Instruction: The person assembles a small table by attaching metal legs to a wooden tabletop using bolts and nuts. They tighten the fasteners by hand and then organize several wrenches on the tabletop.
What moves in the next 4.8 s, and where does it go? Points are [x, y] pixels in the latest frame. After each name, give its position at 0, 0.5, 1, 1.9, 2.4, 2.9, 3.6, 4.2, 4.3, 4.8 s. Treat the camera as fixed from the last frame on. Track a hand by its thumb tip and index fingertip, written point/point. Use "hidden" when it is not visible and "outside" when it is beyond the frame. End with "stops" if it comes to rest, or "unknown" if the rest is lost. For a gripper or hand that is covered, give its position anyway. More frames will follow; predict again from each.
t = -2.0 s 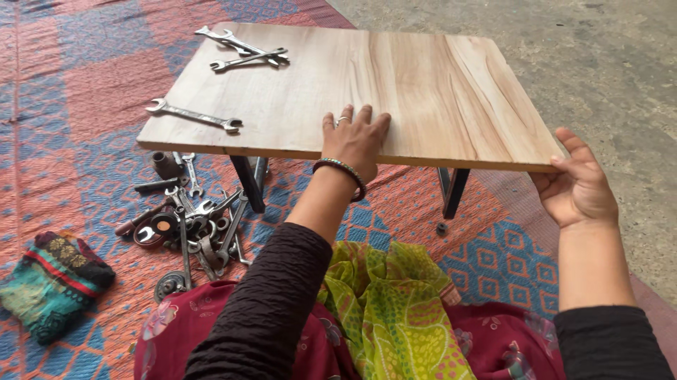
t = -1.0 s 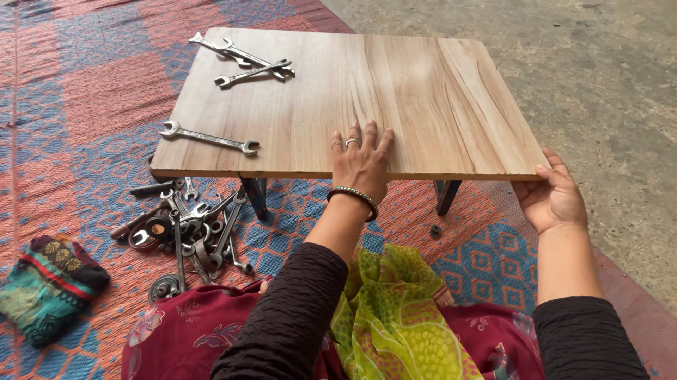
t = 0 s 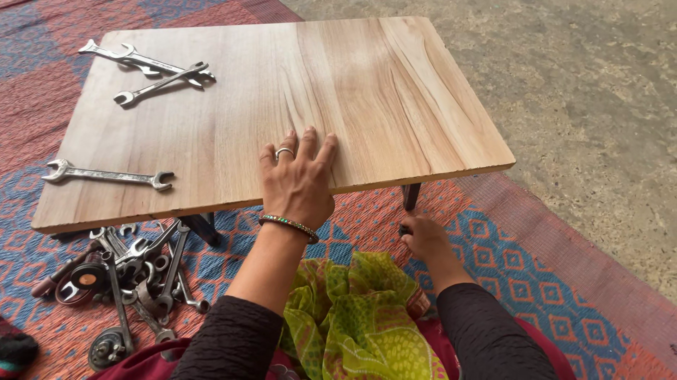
small dark metal nut: [404, 230] [403, 231] [403, 231] [413, 218] [420, 210] [415, 209] [412, 210] hidden hidden hidden
right hand: [404, 237]/[404, 224] [407, 231]/[411, 227] [414, 222]/[414, 224] [397, 232]/[404, 233] [422, 211]/[426, 210] [414, 208]/[417, 208] [413, 212]/[413, 205] [414, 208]/[413, 198] [417, 209]/[417, 200] [490, 161]/[480, 165]

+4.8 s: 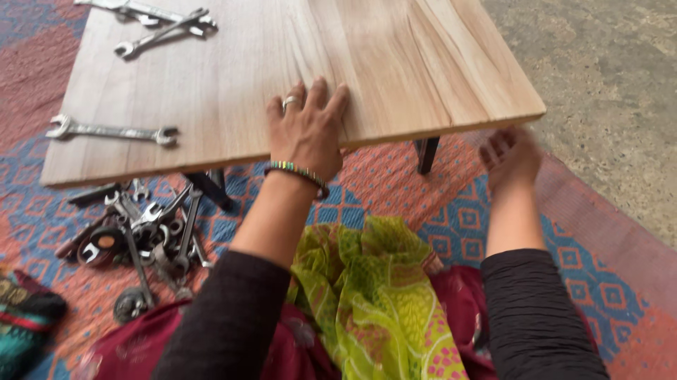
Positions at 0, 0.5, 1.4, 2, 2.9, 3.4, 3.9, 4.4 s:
small wooden table with black metal legs: [288, 58] [296, 58] [304, 41] [410, 43] [422, 43] [417, 38] [422, 39] [424, 41]
left hand: [334, 143]/[342, 83] [311, 136]/[341, 75] [459, 68]/[430, 41] [501, 43]/outside [494, 50]/[489, 49] [489, 53]/[478, 55] stops
right hand: [518, 123]/[506, 127] [515, 93]/[535, 81] [539, 114]/[529, 110] [461, 107]/[457, 100] [401, 103]/[402, 96] [415, 90]/[414, 94] [413, 96]/[412, 96] [411, 99]/[411, 94]

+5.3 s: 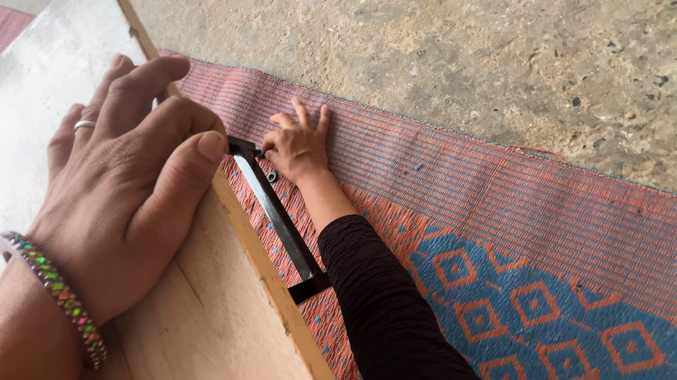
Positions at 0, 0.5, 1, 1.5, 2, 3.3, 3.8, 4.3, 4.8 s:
small wooden table with black metal legs: [48, 232] [50, 224] [42, 234] [37, 226] [42, 225] outside outside stops
left hand: [207, 149]/[216, 136] [204, 149]/[215, 137] [193, 154]/[209, 143] [191, 149]/[208, 138] [199, 149]/[212, 138] [141, 170]/[155, 133] outside/[14, 281] outside outside
right hand: [267, 156]/[265, 153] [265, 152]/[261, 151] [280, 145]/[262, 140] [281, 172]/[261, 169] [267, 197]/[263, 175] [319, 196]/[310, 179] [351, 240]/[356, 232] [370, 247]/[374, 231] [389, 207]/[392, 208]

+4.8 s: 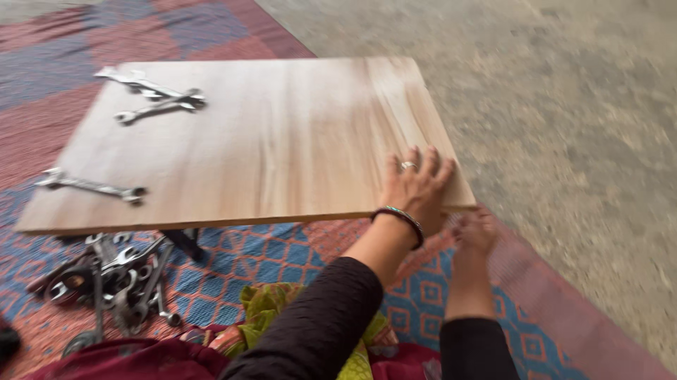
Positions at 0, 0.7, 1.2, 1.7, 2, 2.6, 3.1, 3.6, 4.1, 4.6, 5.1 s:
small wooden table with black metal legs: [259, 137] [259, 137] [259, 137] [259, 137] [259, 137] [259, 137] [326, 120] [329, 120] [320, 115] stops
small dark metal nut: hidden hidden hidden hidden [451, 223] [454, 230] [408, 170] [388, 157] stops
left hand: [447, 216]/[447, 160] [263, 249]/[269, 188] [260, 261]/[262, 196] [274, 239]/[266, 196] [327, 151]/[303, 140] [449, 142]/[429, 139] [449, 119]/[430, 113] [444, 120]/[430, 114] [443, 111]/[429, 110] [447, 113]/[427, 111] [442, 109]/[425, 107]
right hand: [473, 206]/[472, 209] [413, 238]/[428, 178] [413, 238]/[424, 198] [447, 206]/[433, 171] [476, 216]/[468, 204] [446, 234]/[453, 231] [407, 173]/[406, 168] [389, 156]/[390, 156] stops

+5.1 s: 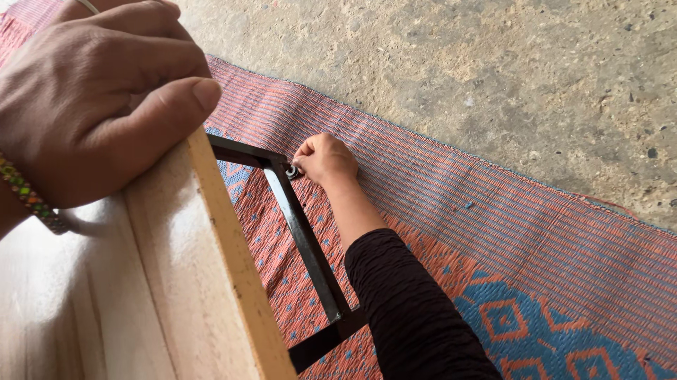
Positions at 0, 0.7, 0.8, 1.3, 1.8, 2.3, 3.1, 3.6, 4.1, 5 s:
small wooden table with black metal legs: [48, 248] [49, 248] [46, 251] [56, 262] [66, 263] [83, 254] [48, 253] [69, 252] [76, 245] [56, 245]
left hand: [197, 94]/[173, 113] [205, 99]/[174, 120] [205, 102]/[173, 120] [203, 98]/[177, 115] [212, 97]/[177, 115] [228, 119]/[213, 125] [193, 106]/[179, 115] [211, 103]/[201, 109] [219, 114]/[215, 116] [212, 117]/[199, 120]
right hand: [295, 160]/[298, 162] [294, 165]/[294, 164] [294, 165]/[294, 165] [289, 173]/[294, 165] [288, 173]/[295, 164] [314, 160]/[320, 125] [280, 181]/[293, 166] [279, 182]/[295, 161] [301, 182]/[291, 128] [301, 182]/[295, 174]

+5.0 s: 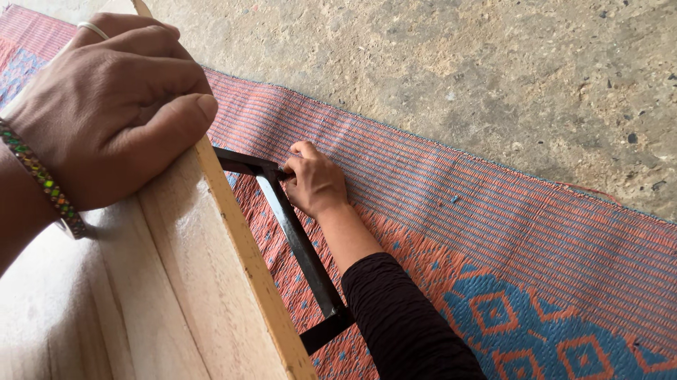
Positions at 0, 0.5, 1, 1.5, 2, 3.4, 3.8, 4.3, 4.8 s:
small wooden table with black metal legs: [58, 248] [90, 254] outside stops
left hand: [206, 108]/[193, 114] [230, 118]/[212, 112] [110, 117]/outside outside unknown
right hand: [296, 178]/[289, 171] [301, 172]/[285, 151] [324, 177]/[322, 167] unknown

